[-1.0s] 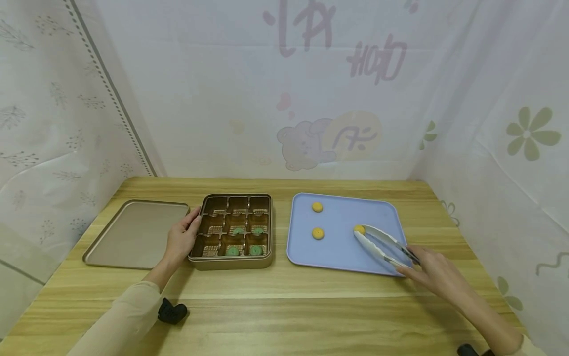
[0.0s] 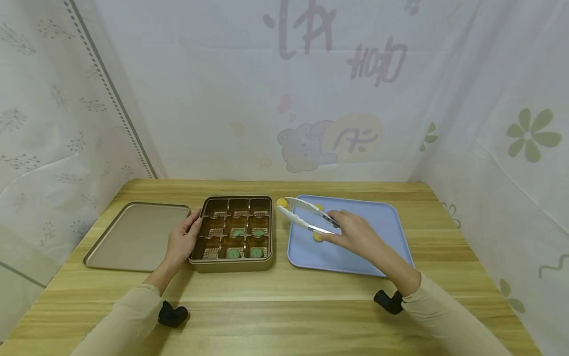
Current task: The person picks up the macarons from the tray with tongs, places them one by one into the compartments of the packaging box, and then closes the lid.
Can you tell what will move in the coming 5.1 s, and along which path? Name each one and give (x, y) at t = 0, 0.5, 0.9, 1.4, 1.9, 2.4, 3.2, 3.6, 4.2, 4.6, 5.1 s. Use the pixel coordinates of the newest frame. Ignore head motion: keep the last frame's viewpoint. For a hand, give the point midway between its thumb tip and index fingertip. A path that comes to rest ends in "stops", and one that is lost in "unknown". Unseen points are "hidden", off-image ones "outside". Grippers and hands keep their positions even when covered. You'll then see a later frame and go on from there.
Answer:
white-tipped metal tongs: (320, 222) (298, 214) (290, 213) (289, 213) (289, 213) (299, 216) (351, 246) (358, 254) stops
yellow macaron: (283, 204) (263, 199) (258, 201) (257, 204) (259, 209) (260, 214) stops
right hand: (317, 229) (296, 223) (289, 220) (286, 219) (285, 219) (297, 224) (350, 252) (358, 260) stops

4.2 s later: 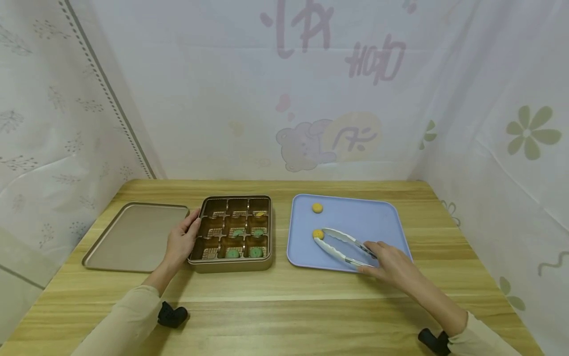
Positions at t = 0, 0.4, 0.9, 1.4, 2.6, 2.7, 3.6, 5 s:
white-tipped metal tongs: (357, 253) (357, 253) (355, 254) (355, 253) (316, 222) (307, 219) (267, 212) (265, 215)
yellow macaron: (318, 234) (318, 234) (318, 234) (317, 233) (277, 205) (268, 203) (236, 203) hidden
right hand: (356, 258) (355, 258) (354, 258) (353, 258) (312, 229) (303, 227) (265, 217) (261, 222)

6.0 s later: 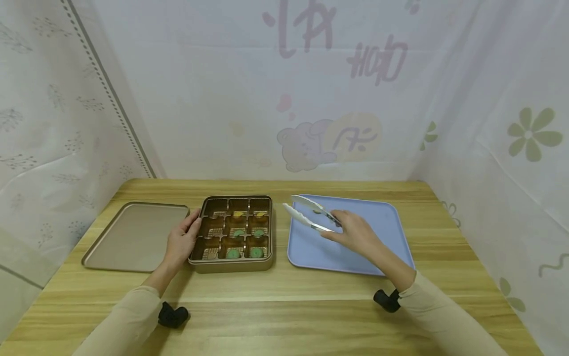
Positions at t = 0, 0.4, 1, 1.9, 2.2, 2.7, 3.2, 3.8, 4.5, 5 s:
white-tipped metal tongs: (324, 221) (344, 224) (349, 225) (348, 225) (348, 225) (347, 225) (345, 222) (316, 210) (269, 211) (250, 212)
yellow macaron: (317, 209) (317, 209) (318, 208) (318, 207) (318, 207) (317, 207) (315, 204) (282, 193) (233, 198) (218, 203)
right hand: (319, 230) (341, 231) (348, 232) (346, 233) (345, 234) (344, 233) (342, 228) (314, 221) (267, 219) (247, 219)

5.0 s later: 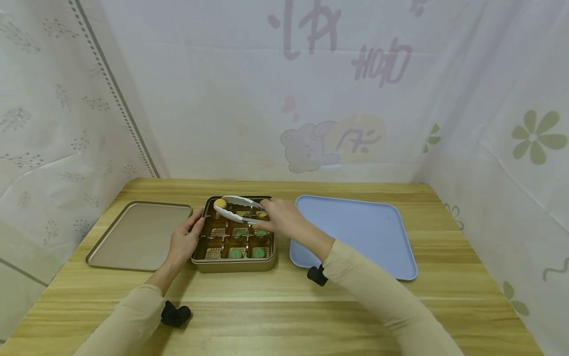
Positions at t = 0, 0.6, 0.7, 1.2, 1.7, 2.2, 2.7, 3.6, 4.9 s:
white-tipped metal tongs: (252, 213) (246, 212) (245, 212) (244, 213) (247, 215) (297, 205) (386, 215) (449, 243) (449, 252)
right hand: (250, 220) (244, 220) (243, 221) (241, 222) (243, 221) (290, 213) (379, 219) (442, 252) (446, 251)

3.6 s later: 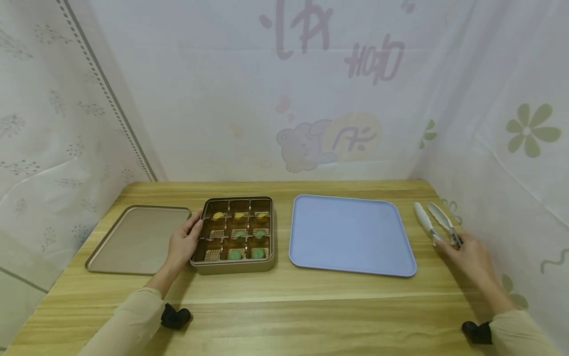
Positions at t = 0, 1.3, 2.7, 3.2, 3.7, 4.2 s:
left hand: (192, 215) (192, 215) (165, 221) (101, 232) (78, 240) (83, 238)
right hand: (441, 247) (445, 246) (246, 278) (163, 288) (158, 268) unknown

